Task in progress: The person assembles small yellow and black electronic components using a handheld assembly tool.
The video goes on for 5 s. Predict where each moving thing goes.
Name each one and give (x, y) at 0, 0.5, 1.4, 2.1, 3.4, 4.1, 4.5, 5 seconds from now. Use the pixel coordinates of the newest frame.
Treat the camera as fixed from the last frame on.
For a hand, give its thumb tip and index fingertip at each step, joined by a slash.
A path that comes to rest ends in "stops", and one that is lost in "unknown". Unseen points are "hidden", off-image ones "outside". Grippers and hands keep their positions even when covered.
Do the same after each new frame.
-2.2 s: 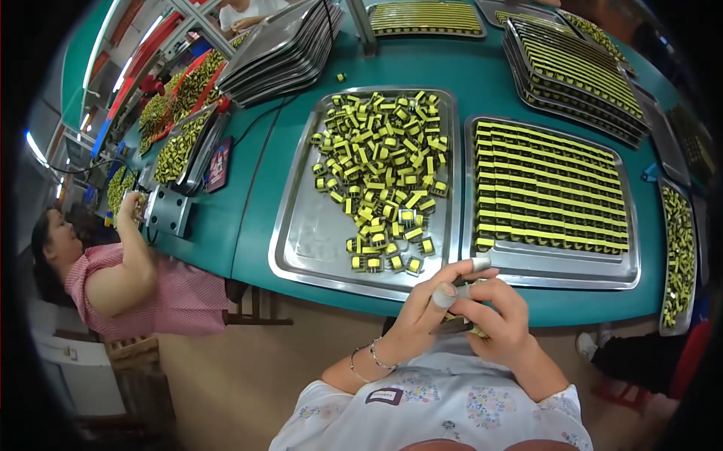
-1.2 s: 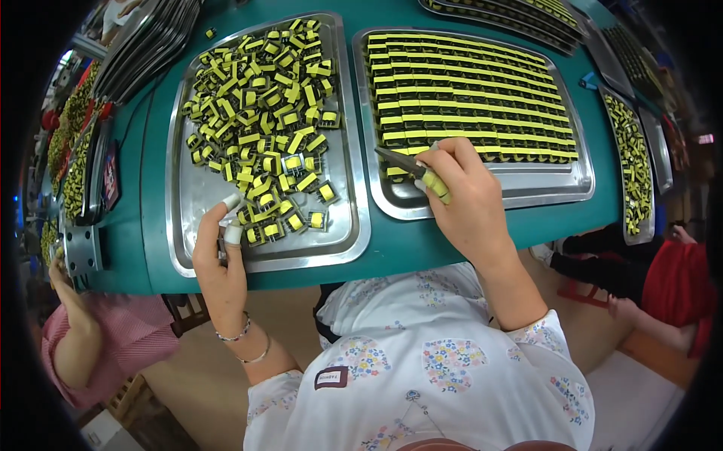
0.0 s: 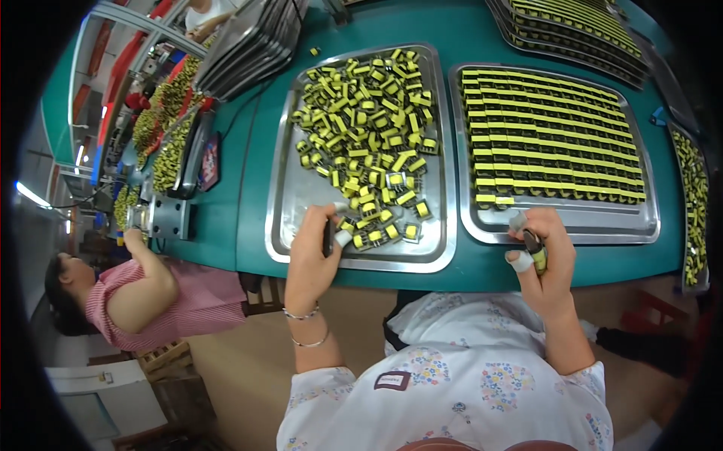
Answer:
pliers with yellow-green handles: (535, 250) (535, 252) (507, 250) (512, 255) (515, 240) (500, 260) (488, 276) (500, 268)
dark square metal plate: (328, 237) (321, 241) (430, 251) (429, 259) (441, 260) (454, 254) (467, 258) (467, 265)
yellow and black component: (345, 224) (342, 213) (469, 234) (467, 240) (488, 250) (473, 254) (473, 259) (472, 265)
left hand: (341, 239)/(339, 212) (354, 226)/(336, 197) (475, 250)/(459, 214) (476, 254)/(453, 224) (473, 242)/(472, 211) (392, 254)/(447, 169) (428, 274)/(455, 171) (426, 298)/(447, 176)
right hand: (513, 247)/(522, 234) (517, 259)/(518, 229) (508, 265)/(512, 236) (508, 267)/(520, 245) (493, 264)/(479, 236) (482, 270)/(482, 237) (483, 279)/(480, 250) (481, 279)/(485, 260)

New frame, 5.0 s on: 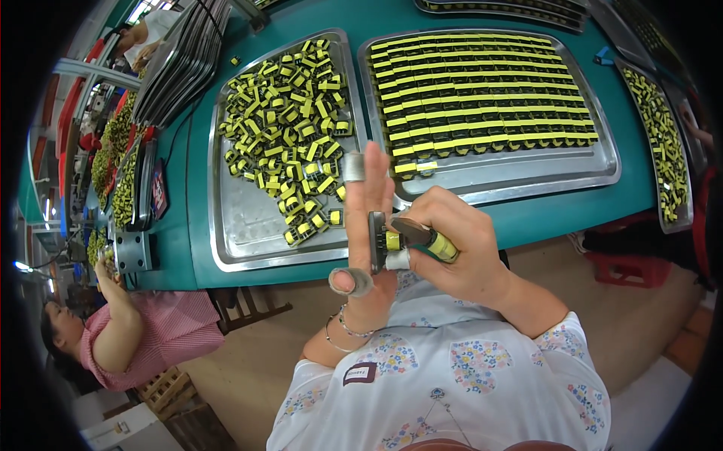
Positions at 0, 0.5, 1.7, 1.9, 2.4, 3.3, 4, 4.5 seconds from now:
pliers with yellow-green handles: (428, 238) (402, 229) (395, 272) (517, 162) (447, 171) (528, 195) (443, 265) (446, 218)
dark square metal plate: (376, 241) (359, 221) (315, 223) (241, 258) (251, 256) (289, 245) (240, 247) (351, 228)
yellow and black component: (391, 240) hidden hidden (499, 150) (441, 163) (447, 164) stops
yellow and black component: (291, 237) (291, 237) (291, 237) (291, 237) (291, 237) (289, 239) (251, 224) (383, 205)
left hand: (316, 283)/(352, 154) (338, 220)/(364, 176) (281, 212)/(303, 173) (254, 237)/(250, 219) (267, 243)/(263, 225) (294, 247)/(290, 223) (264, 236)/(258, 209) (381, 222)/(384, 184)
right hand: (411, 253)/(406, 233) (400, 256)/(400, 219) (400, 253)/(394, 242) (510, 178)/(504, 149) (460, 181)/(449, 158) (510, 214)/(501, 188) (430, 281)/(418, 256) (443, 236)/(441, 205)

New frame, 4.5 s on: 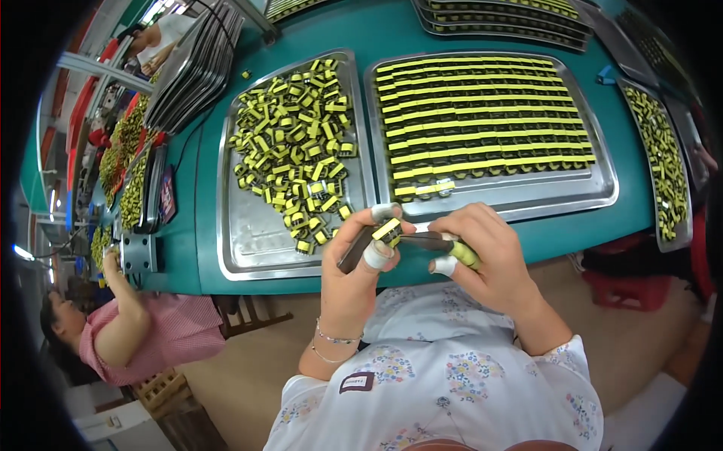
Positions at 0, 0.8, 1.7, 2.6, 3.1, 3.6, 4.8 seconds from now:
pliers with yellow-green handles: (445, 242) (446, 256) (441, 253) (432, 250) (465, 234) (467, 225) (442, 263)
dark square metal plate: (356, 249) (356, 272) (355, 274) (353, 269) (390, 273) (373, 240) (401, 261)
yellow and black component: (386, 231) (393, 250) (389, 249) (385, 244) (434, 254) (427, 248) (414, 263)
left hand: (384, 246)/(388, 209) (410, 264)/(379, 236) (403, 260)/(374, 235) (395, 252)/(366, 231) (415, 249)/(414, 214) (307, 229)/(364, 180) (344, 282)/(392, 173)
right hand: (442, 259)/(441, 230) (454, 268)/(454, 247) (443, 266)/(445, 245) (439, 262)/(446, 247) (440, 260)/(424, 239) (429, 262)/(425, 232) (434, 271)/(424, 256)

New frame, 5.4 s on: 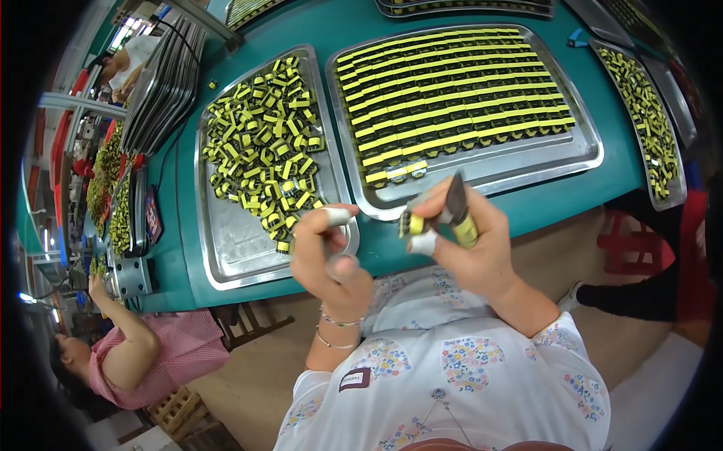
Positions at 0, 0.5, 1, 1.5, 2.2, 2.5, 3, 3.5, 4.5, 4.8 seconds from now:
pliers with yellow-green handles: (460, 213) (441, 228) (432, 219) (437, 234) (427, 225) (423, 228) (397, 236) (394, 251) (410, 246) (410, 281)
dark square metal plate: (334, 244) (350, 245) (337, 254) (345, 263) (344, 249) (345, 249) (343, 240) (353, 244) (359, 243) (375, 228)
yellow and black component: (412, 224) (386, 228) (374, 233) (384, 241) (387, 228) (384, 225) (367, 238) (369, 237) (374, 246) (391, 268)
left hand: (341, 258)/(348, 215) (377, 234)/(380, 208) (355, 229)/(382, 201) (371, 240)/(391, 219) (370, 229)/(373, 205) (365, 224)/(369, 209) (267, 245)/(325, 170) (301, 261)/(330, 165) (314, 263)/(351, 163) (335, 238)/(388, 181)
right hand: (416, 245)/(413, 221) (412, 241)/(409, 217) (435, 234)/(432, 210) (454, 240)/(445, 220) (410, 247)/(412, 210) (414, 241)/(402, 207) (385, 247)/(374, 218) (398, 254)/(374, 229) (405, 257)/(380, 238) (410, 262)/(384, 253)

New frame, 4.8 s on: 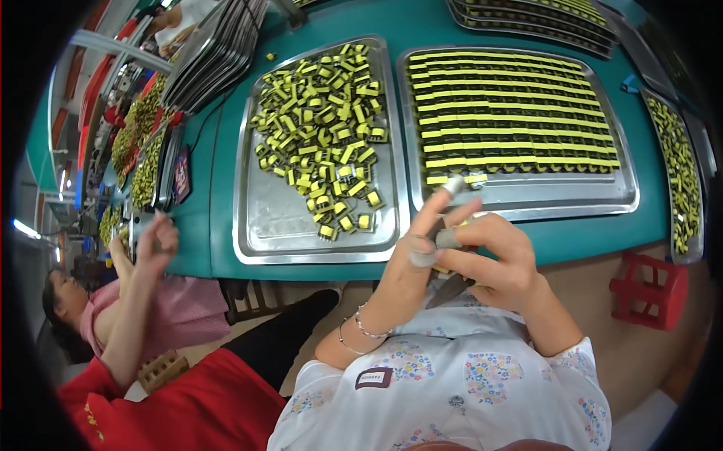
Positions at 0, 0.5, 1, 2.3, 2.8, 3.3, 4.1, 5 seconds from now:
pliers with yellow-green handles: (456, 286) (444, 294) (521, 195) (530, 196) (486, 241) (479, 240) (476, 240) (472, 227)
dark square metal plate: (435, 229) (434, 231) (346, 245) (327, 231) (406, 241) (395, 246) (394, 249) (403, 241)
yellow and black component: (444, 271) (473, 221) (495, 177) stops
yellow and black component: (365, 221) (365, 221) (362, 223) (356, 210) (437, 226) (430, 230) (426, 232) (442, 239)
left hand: (402, 231)/(450, 186) (416, 233)/(456, 200) (354, 236)/(354, 209) (337, 209)/(349, 190) (448, 243)/(434, 199) (441, 249)/(426, 210) (444, 251)/(422, 217) (435, 236)/(421, 207)
right hand: (457, 268)/(439, 255) (443, 275)/(430, 260) (523, 205)/(514, 176) (512, 195)/(517, 180) (487, 254)/(481, 226) (489, 252)/(479, 223) (488, 250)/(479, 225) (453, 252)/(437, 224)

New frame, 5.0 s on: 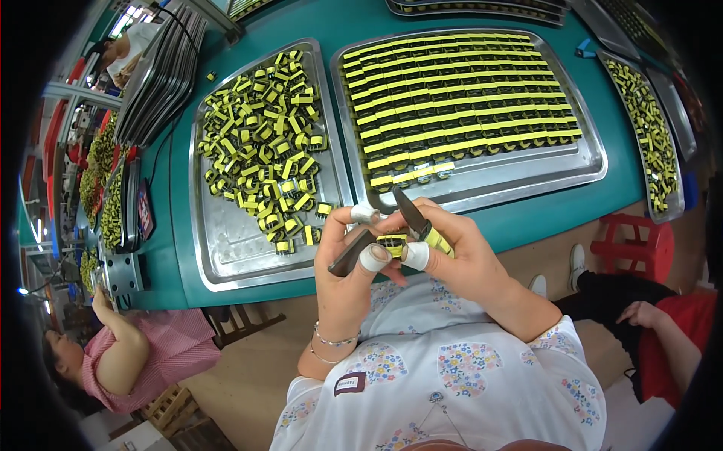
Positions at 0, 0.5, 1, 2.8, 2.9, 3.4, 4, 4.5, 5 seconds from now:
pliers with yellow-green handles: (423, 227) (436, 229) (413, 270) (407, 311) (408, 316) (492, 216) (467, 167) (441, 236) (429, 232)
dark square metal plate: (351, 253) (334, 249) (353, 260) (380, 268) (395, 253) (318, 252) (280, 239) (327, 243) (338, 252)
yellow and black component: (391, 245) (390, 248) (381, 259) (410, 248) (408, 253) (466, 202) (463, 166) stops
yellow and black component: (324, 209) (324, 209) (324, 209) (324, 209) (324, 209) (319, 211) (312, 215) (362, 225) (370, 228)
left hand: (382, 244)/(368, 213) (251, 261)/(318, 183) (279, 281)/(337, 166) (362, 260)/(405, 205) (382, 262)/(410, 218) (323, 228)/(331, 203) (307, 222)/(305, 198) (353, 239)/(366, 198) (383, 243)/(369, 206)
right hand: (404, 257)/(386, 228) (395, 265)/(390, 227) (407, 270)/(381, 245) (411, 285)/(390, 278) (408, 293)/(394, 283) (476, 218)/(469, 196) (476, 174)/(472, 155) (445, 246)/(440, 217) (442, 246)/(435, 221)

